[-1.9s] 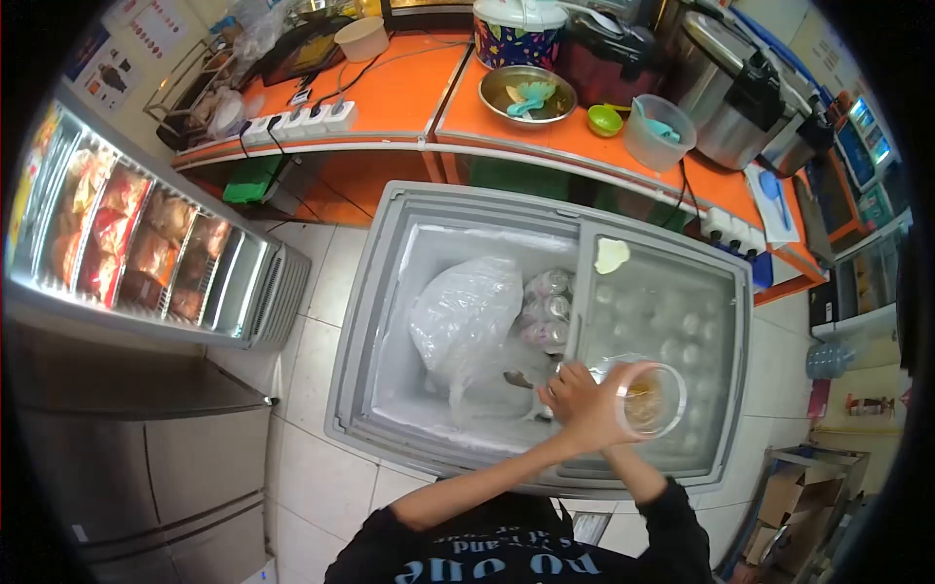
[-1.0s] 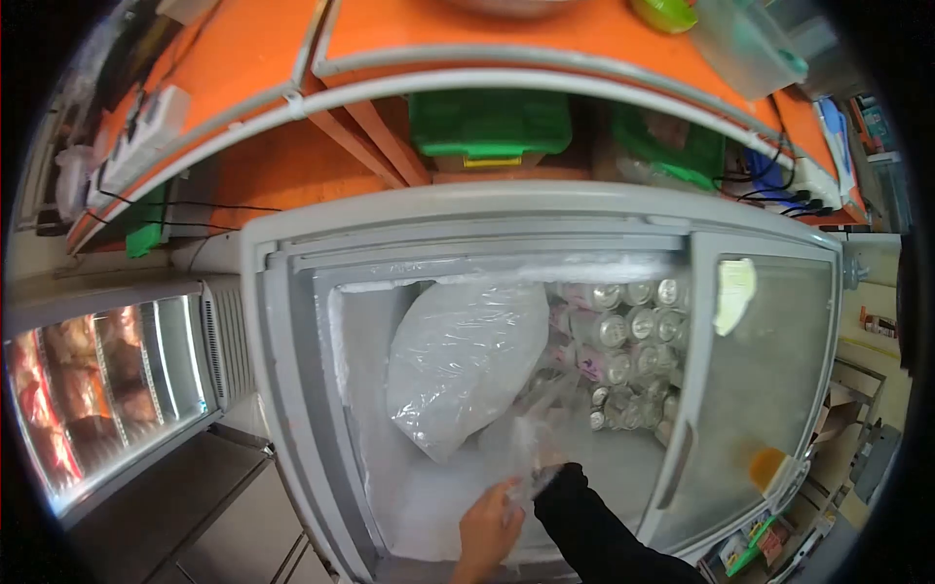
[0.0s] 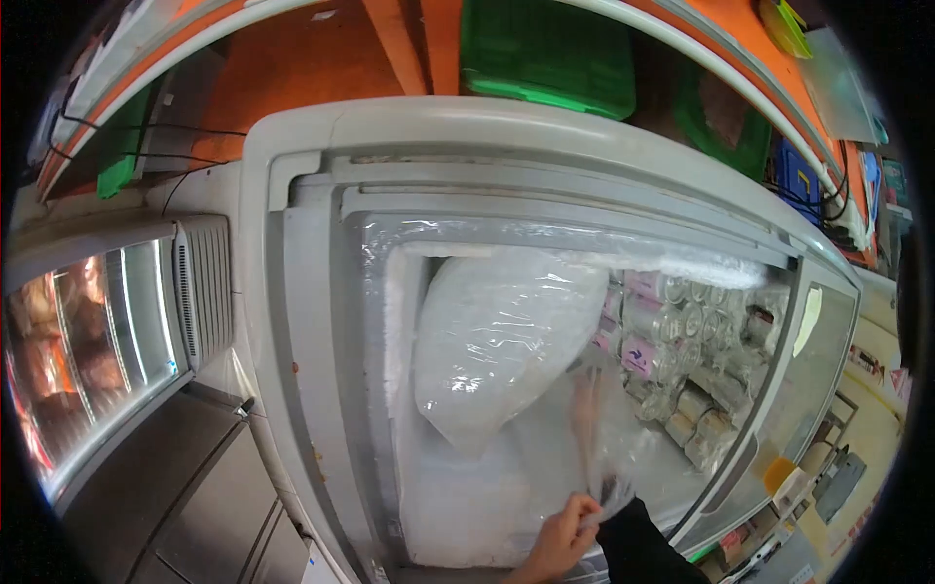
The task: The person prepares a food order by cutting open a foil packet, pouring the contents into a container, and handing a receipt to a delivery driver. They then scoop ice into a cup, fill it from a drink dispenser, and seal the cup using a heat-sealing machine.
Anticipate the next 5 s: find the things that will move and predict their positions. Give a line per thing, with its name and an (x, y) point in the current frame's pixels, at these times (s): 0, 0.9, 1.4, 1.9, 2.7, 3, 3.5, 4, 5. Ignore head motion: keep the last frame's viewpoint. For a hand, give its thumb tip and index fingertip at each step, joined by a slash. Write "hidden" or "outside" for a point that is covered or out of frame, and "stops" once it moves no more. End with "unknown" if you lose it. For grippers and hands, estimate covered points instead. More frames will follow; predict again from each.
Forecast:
clear plastic cup of tea: (787, 480) (787, 480) (787, 480) (787, 480) (784, 478) (788, 468) (793, 467) (772, 496) (689, 577)
metal ice scoop: hidden hidden hidden (571, 452) (783, 536) (804, 493) (811, 488) (802, 530) outside
thin clear plastic ice bag: (592, 438) (576, 461) (571, 461) (558, 431) (542, 454) stops
left hand: (590, 527)/(586, 504) (583, 543)/(590, 519) (577, 541)/(580, 517) (523, 505)/(541, 480) (764, 526)/(808, 479) (786, 503)/(819, 474) (794, 501)/(827, 474) (771, 534)/(806, 513) outside
right hand: (595, 398)/(605, 377) (577, 408)/(582, 383) (578, 425)/(582, 400) (593, 453)/(592, 424) (781, 552)/(799, 523) (809, 504)/(822, 478) (818, 500)/(832, 474) (810, 538)/(828, 516) outside/(758, 574)

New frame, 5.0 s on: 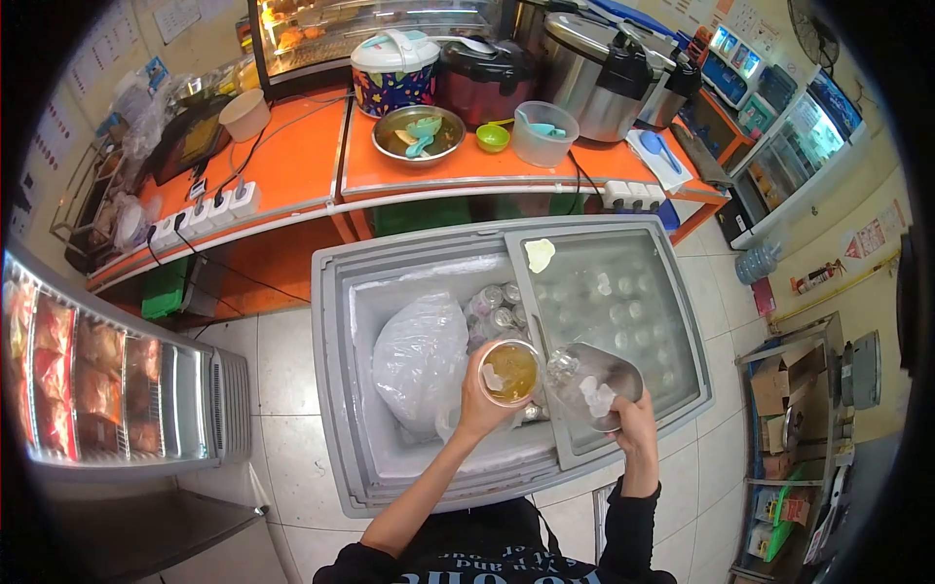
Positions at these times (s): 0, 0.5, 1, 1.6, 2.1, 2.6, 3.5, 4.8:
clear plastic cup of tea: (508, 372) (446, 386) (423, 394) (505, 437) (779, 428) (824, 258) (777, 149) (668, 40)
metal ice scoop: (596, 385) (506, 410) hidden hidden hidden hidden hidden hidden
sliding glass freezer lid: (606, 328) (606, 328) (552, 345) (446, 358) (446, 358) (446, 358) hidden hidden
left hand: (532, 394)/(499, 344) (473, 400)/(434, 354) (445, 412)/(399, 359) (549, 472)/(506, 408) (793, 452)/(799, 382) (862, 341)/(860, 338) (777, 156)/(769, 142) (650, 33)/(643, 26)
right hand: (608, 404)/(606, 374) (517, 395)/(530, 375) (473, 355)/(477, 347) (495, 411)/(492, 375) (798, 453)/(799, 409) (832, 261)/(833, 247) (786, 150)/(781, 136) (669, 36)/(669, 33)

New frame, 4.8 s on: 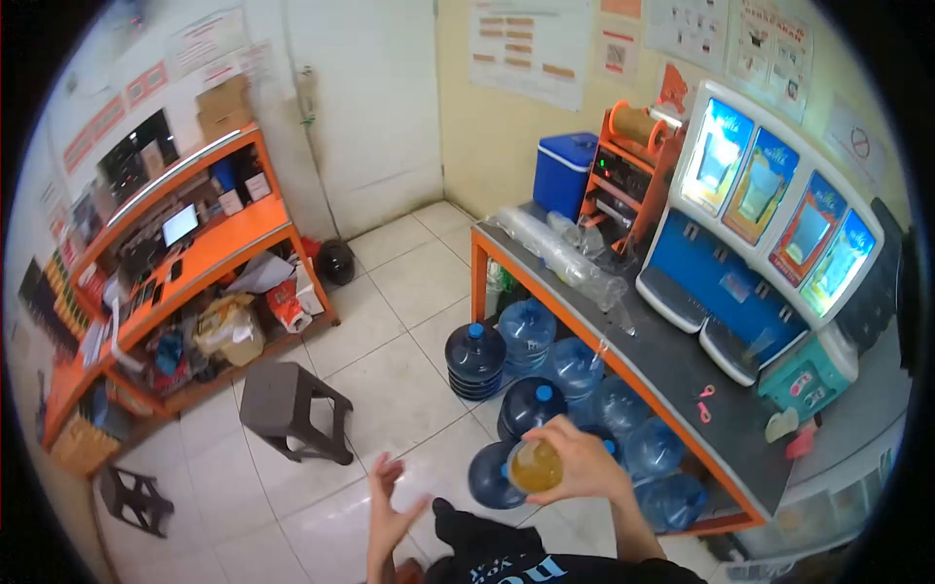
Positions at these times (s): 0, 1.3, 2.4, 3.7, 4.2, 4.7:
clear plastic cup of tea: (535, 466) (612, 212) (602, 211) stops
clear plastic sealing film: hidden (612, 186) (625, 266) (626, 227) (615, 220) (597, 223)
left hand: (432, 499)/(386, 456) (595, 227)/(594, 225) (530, 202)/(517, 196) (597, 212)/(603, 212) (617, 206)/(615, 214) (601, 197)/(594, 202)
right hand: (535, 498)/(535, 439) (599, 201)/(625, 194) (601, 265)/(604, 265) (625, 218)/(633, 224) (618, 202)/(612, 217) (615, 212)/(607, 219)

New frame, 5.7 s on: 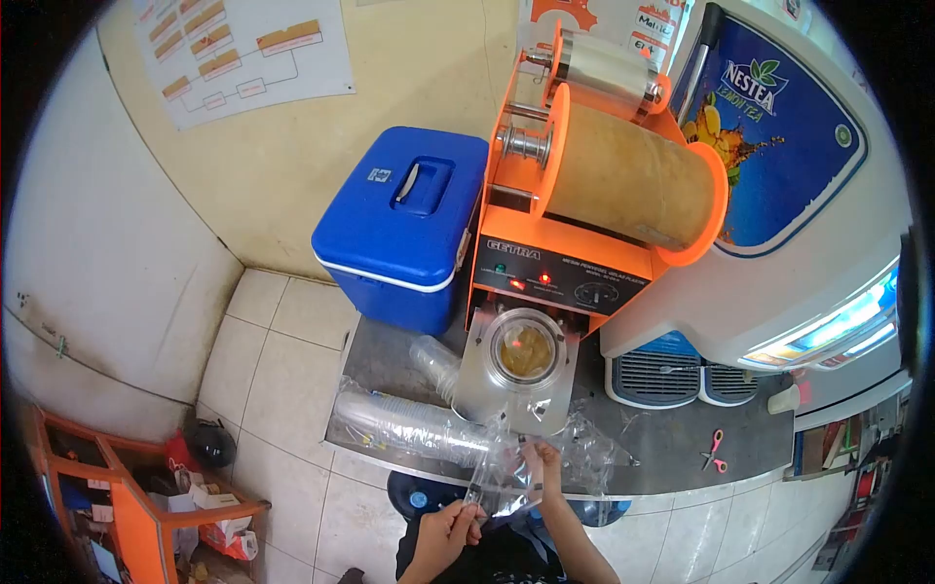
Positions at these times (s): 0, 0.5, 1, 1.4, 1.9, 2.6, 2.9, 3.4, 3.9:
metal cup sealer tray: (516, 377) (528, 320) (524, 328) stops
clear plastic sealing film: (514, 453) (516, 409) (520, 416) (512, 392) (520, 374) (523, 374) (516, 375) (539, 380) (511, 370)
black-handled sealer lever: (701, 47) (701, 47) (701, 47) (701, 47) (701, 47) (701, 47) (701, 47) (701, 47) (770, 89)
left hand: (470, 508)/(479, 515) (485, 507)/(483, 492) (487, 504)/(491, 505) (507, 439)/(475, 407) (495, 325)/(489, 331) (488, 338)/(490, 332) (556, 341)/(530, 324) (521, 315)/(507, 320) (529, 310)/(518, 310)
right hand: (527, 445)/(519, 447) (533, 356)/(531, 359) (560, 356)/(545, 358) (546, 367)/(537, 374) (540, 373)/(537, 376) (539, 385)/(535, 393) (536, 394)/(538, 392) (733, 86)/(735, 85) (794, 47)/(749, 55)

